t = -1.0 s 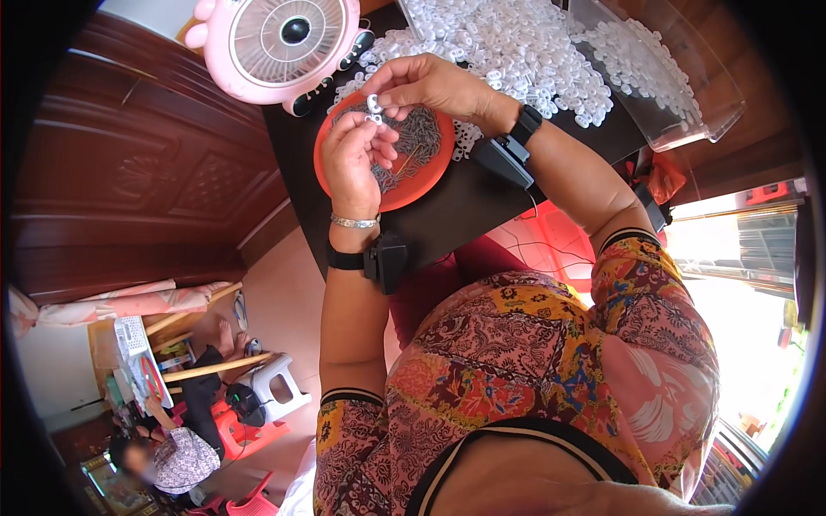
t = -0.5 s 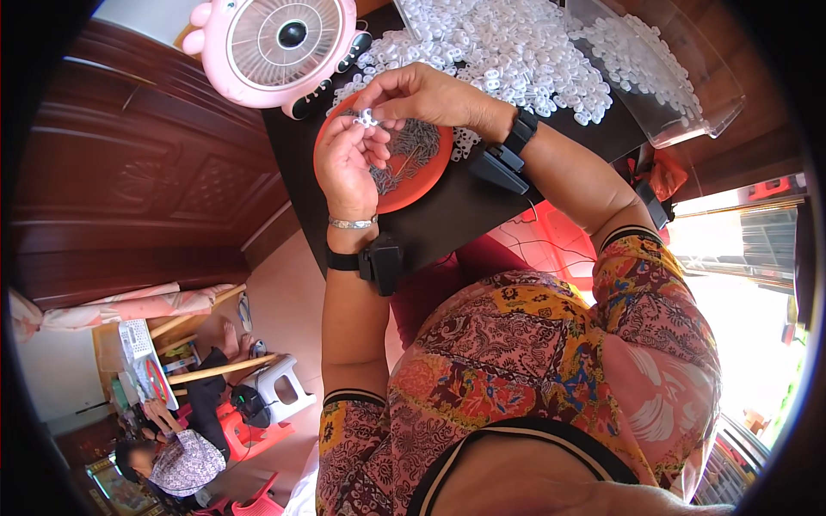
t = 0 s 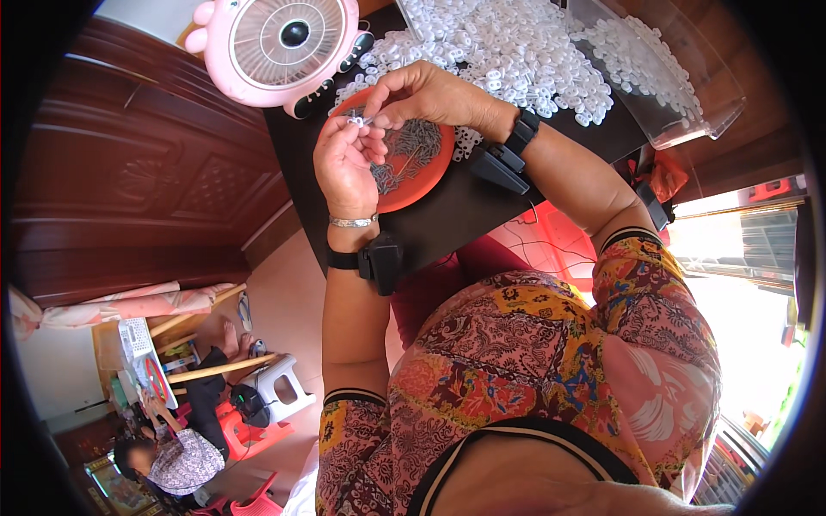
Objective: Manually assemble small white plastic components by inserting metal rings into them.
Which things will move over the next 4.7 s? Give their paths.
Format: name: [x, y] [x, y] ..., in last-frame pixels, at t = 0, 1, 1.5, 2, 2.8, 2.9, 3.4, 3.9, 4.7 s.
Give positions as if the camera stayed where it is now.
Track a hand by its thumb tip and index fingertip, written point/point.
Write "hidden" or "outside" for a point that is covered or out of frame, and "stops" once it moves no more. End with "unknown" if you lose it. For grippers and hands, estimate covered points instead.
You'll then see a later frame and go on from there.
small white two-hole plastic cap: [368, 121] [369, 105] [368, 103] [366, 111] [366, 116] [366, 116] [365, 115] [364, 118] [370, 122]
left hand: [347, 124]/[358, 126] [369, 124]/[375, 129] [370, 126]/[374, 129] [370, 125]/[374, 130] [370, 126]/[375, 130] [369, 127]/[374, 130] [366, 125]/[374, 128] [367, 124]/[374, 129] [357, 121]/[373, 125]
right hand: [381, 121]/[369, 117] [380, 102]/[371, 96] [378, 102]/[369, 97] [377, 112]/[365, 106] [376, 114]/[367, 111] [375, 117]/[368, 112] [376, 115]/[366, 111] [375, 120]/[364, 115] [376, 142]/[363, 120]

